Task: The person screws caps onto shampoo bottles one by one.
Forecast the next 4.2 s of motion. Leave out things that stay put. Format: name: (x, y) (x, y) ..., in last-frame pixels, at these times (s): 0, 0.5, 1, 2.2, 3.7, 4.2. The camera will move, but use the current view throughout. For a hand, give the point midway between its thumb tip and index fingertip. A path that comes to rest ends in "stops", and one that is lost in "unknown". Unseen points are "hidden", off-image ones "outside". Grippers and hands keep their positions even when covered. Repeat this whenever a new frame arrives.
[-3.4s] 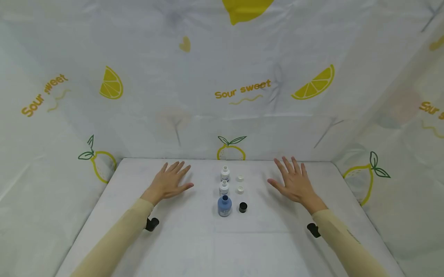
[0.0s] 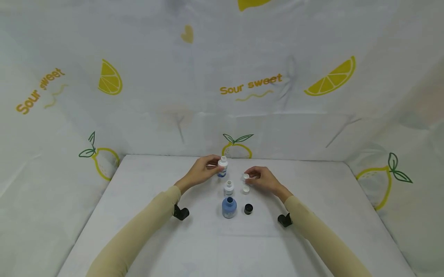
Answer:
white screw cap: (246, 176) (244, 169) (239, 164) (238, 161) stops
left hand: (229, 165) (231, 166) (233, 168) (236, 169) stops
right hand: (251, 178) (248, 171) (243, 167) (241, 162) (237, 164) (238, 165)

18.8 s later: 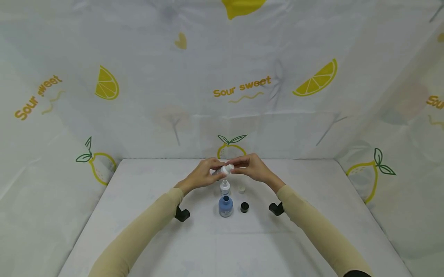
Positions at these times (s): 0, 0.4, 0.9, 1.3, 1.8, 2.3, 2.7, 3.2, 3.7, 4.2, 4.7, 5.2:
left hand: (232, 172) (232, 172) (232, 172) (233, 172) (233, 172) (234, 172) (233, 171) (230, 172) (226, 172) (222, 186) (229, 189) (229, 189)
right hand: (235, 168) (235, 168) (235, 169) (235, 169) (236, 168) (236, 167) (244, 167) (250, 171) (252, 174) (249, 183) (249, 187) (248, 188)

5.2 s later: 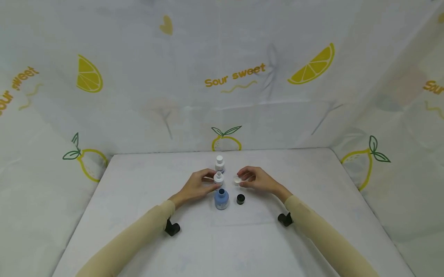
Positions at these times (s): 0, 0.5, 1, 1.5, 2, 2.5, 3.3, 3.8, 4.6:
white screw cap: (237, 181) (237, 181) (237, 180) (234, 171) (228, 172) stops
right hand: (244, 181) (242, 182) (242, 182) (238, 173) (232, 174) stops

